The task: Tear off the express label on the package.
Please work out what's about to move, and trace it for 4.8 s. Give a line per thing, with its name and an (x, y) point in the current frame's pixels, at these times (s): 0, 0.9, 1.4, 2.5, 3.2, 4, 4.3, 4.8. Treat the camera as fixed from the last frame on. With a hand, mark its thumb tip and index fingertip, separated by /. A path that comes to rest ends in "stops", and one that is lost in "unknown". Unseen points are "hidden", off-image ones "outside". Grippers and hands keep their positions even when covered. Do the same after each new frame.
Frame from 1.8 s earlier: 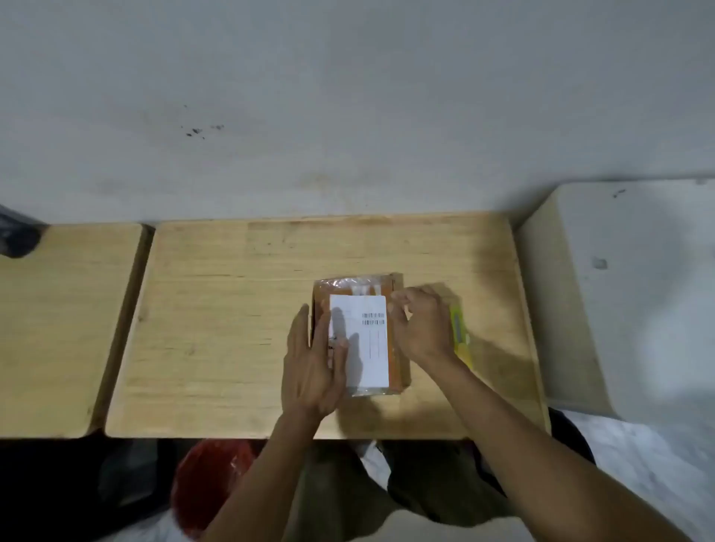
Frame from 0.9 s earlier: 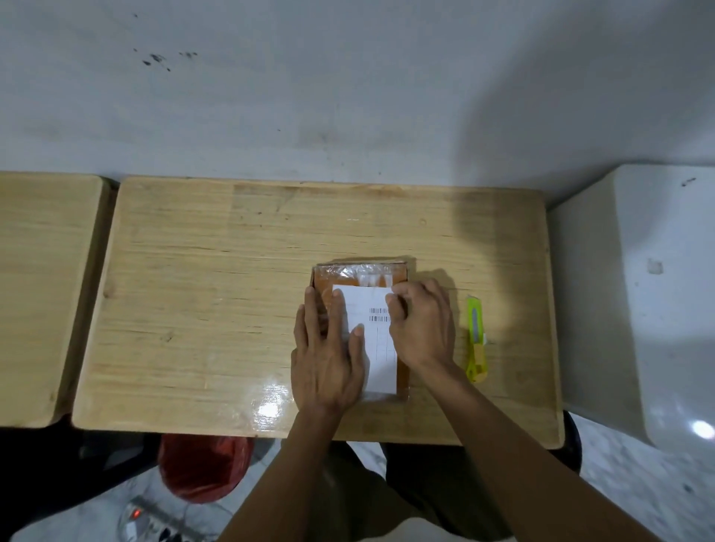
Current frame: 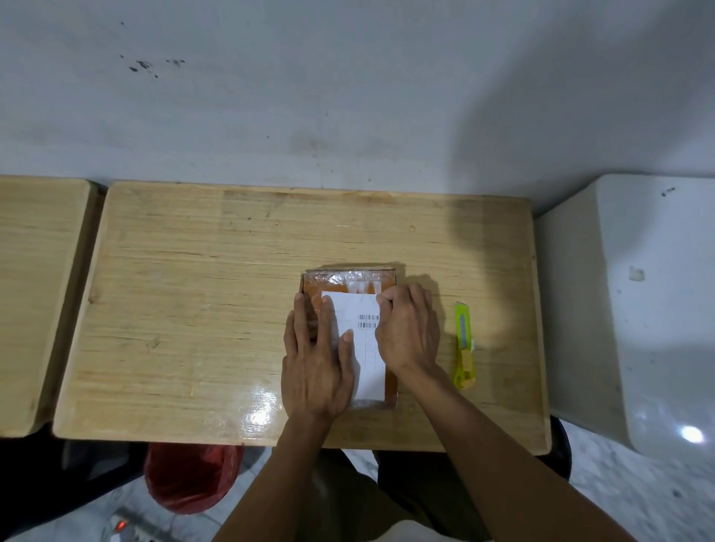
right hand: (384, 301)/(385, 306) (391, 308)/(390, 307) (388, 298)/(387, 302) (374, 296)/(373, 296) (384, 298)/(380, 291) (377, 297)/(380, 306) (378, 299)/(376, 291) (379, 300)/(380, 310)

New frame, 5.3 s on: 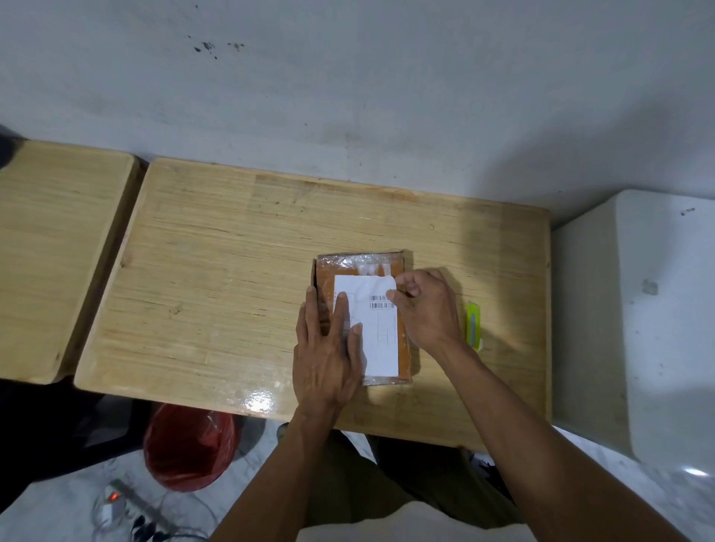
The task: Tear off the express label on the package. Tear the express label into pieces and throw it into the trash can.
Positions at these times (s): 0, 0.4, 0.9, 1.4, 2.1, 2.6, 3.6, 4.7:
white express label: (368, 325) (369, 324) (368, 323) (368, 323) (380, 310) (367, 303) (360, 301) (339, 417)
left hand: (356, 328)/(342, 295) (357, 327)/(343, 294) (357, 327)/(341, 292) (358, 328)/(342, 293) (353, 327)/(333, 295) (338, 338)/(316, 305) (300, 264)/(301, 234) (302, 376)/(309, 326)
right hand: (392, 292)/(395, 284) (391, 287)/(394, 293) (391, 292)/(393, 281) (392, 295)/(399, 309) (399, 296)/(388, 300) (398, 286)/(403, 297) (411, 304)/(417, 321) (421, 435)/(434, 405)

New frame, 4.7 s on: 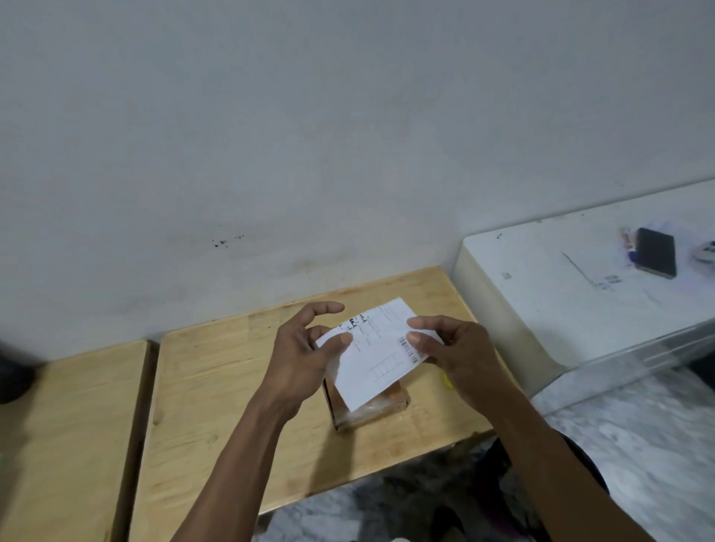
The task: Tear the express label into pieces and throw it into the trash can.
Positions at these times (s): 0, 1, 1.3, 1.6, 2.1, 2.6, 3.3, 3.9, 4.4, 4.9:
white express label: (373, 351) (423, 312) (384, 298) (438, 328) (446, 325) (405, 298) (514, 404) (613, 458) hidden hidden
torn white label piece: hidden hidden (515, 303) (505, 303) (490, 302) (475, 302) (609, 464) (654, 481) hidden hidden
left hand: (348, 336)/(343, 309) (417, 293)/(419, 299) (363, 276)/(370, 282) (414, 303)/(428, 295) (433, 302)/(429, 314) (390, 280)/(394, 283) (507, 384)/(497, 393) (601, 447)/(608, 449) (598, 445)/(581, 438) (622, 419)/(613, 414)
right hand: (412, 339)/(410, 325) (458, 289)/(455, 297) (531, 286)/(522, 293) (450, 283)/(446, 285) (448, 295)/(448, 304) (504, 281)/(493, 287) (643, 442)/(634, 450) (679, 482)/(675, 493) (647, 462)/(649, 473) (680, 433)/(672, 434)

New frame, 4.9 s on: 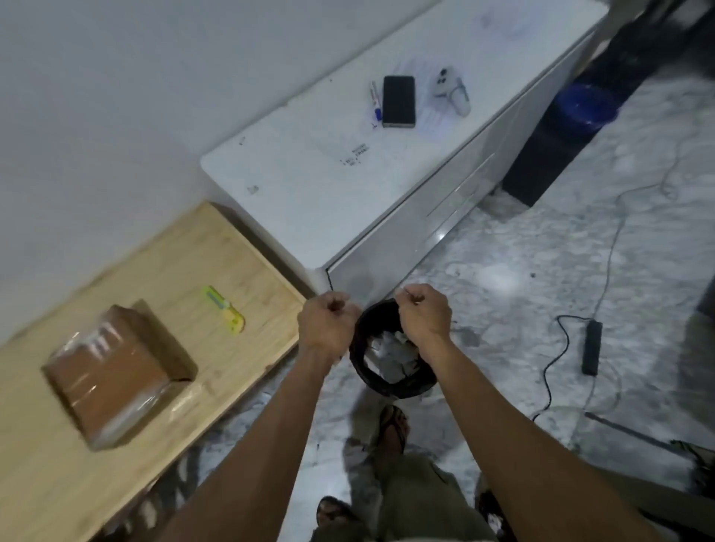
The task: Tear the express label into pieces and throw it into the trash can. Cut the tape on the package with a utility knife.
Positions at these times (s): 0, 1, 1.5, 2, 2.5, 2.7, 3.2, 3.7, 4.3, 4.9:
yellow-green utility knife: (225, 308) (225, 308) (214, 300) (185, 297) (87, 305) (76, 307) (66, 329) (54, 332) (60, 339) (66, 339)
left hand: (352, 304)/(349, 301) (58, 417)/(63, 417) (98, 372)/(70, 383) (98, 372)/(62, 384) (106, 374)/(69, 385) (107, 374)/(70, 386) stops
right hand: (402, 292)/(401, 294) (137, 330)/(139, 325) (212, 308)/(221, 296) (180, 310)/(181, 302) (86, 312)/(82, 317) (84, 313)/(75, 318) (69, 328)/(55, 326) (64, 323)/(30, 326) (77, 324)/(43, 332) (89, 325)/(49, 333)

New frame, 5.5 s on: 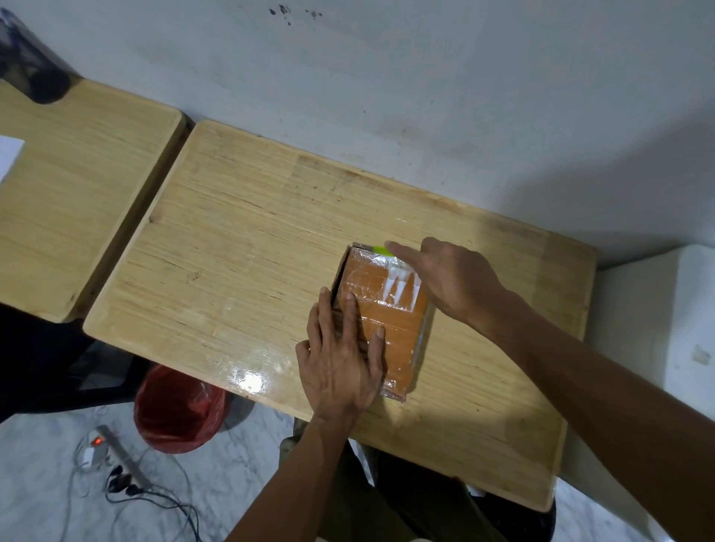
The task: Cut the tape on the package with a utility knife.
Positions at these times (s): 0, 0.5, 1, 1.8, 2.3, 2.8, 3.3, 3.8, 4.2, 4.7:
yellow-green utility knife: (384, 251) (413, 261) (395, 255) (403, 254) (417, 258) (440, 265) (421, 257) (396, 251) (384, 249) (400, 253)
left hand: (378, 330)/(347, 296) (379, 329)/(347, 296) (378, 329)/(348, 298) (416, 354)/(347, 294) stops
right hand: (422, 268)/(395, 238) (444, 288)/(424, 246) (430, 267)/(400, 235) (441, 271)/(408, 233) (446, 267)/(412, 237) (482, 275)/(446, 243) (460, 275)/(427, 244) (426, 262)/(399, 228) (414, 264)/(383, 228) (426, 267)/(400, 238)

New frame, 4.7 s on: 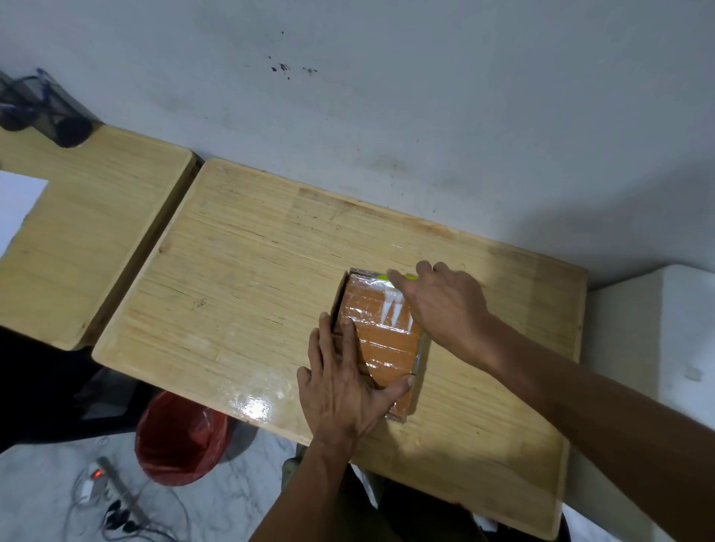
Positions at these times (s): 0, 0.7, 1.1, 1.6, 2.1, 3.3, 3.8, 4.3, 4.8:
brown taped cardboard package: (375, 343) (391, 348) (394, 348) (392, 348) (387, 346) (370, 365) (378, 365) (376, 362) (376, 360)
yellow-green utility knife: (393, 277) (428, 291) (474, 310) (475, 355) (445, 409) (446, 334) (464, 377) (451, 358) (449, 354)
left hand: (415, 375)/(346, 319) (421, 383)/(355, 316) (421, 384)/(356, 317) (408, 369)/(364, 313) (399, 315)/(390, 262) (357, 380)/(318, 328) (388, 365)/(366, 308) (383, 366)/(364, 306) (387, 360)/(369, 306)
right hand: (418, 290)/(393, 263) (454, 301)/(431, 273) (494, 325)/(473, 297) (454, 366)/(459, 371) (423, 409)/(422, 407) (437, 343)/(439, 336) (454, 398)/(477, 369) (445, 382)/(465, 345) (438, 385)/(463, 345)

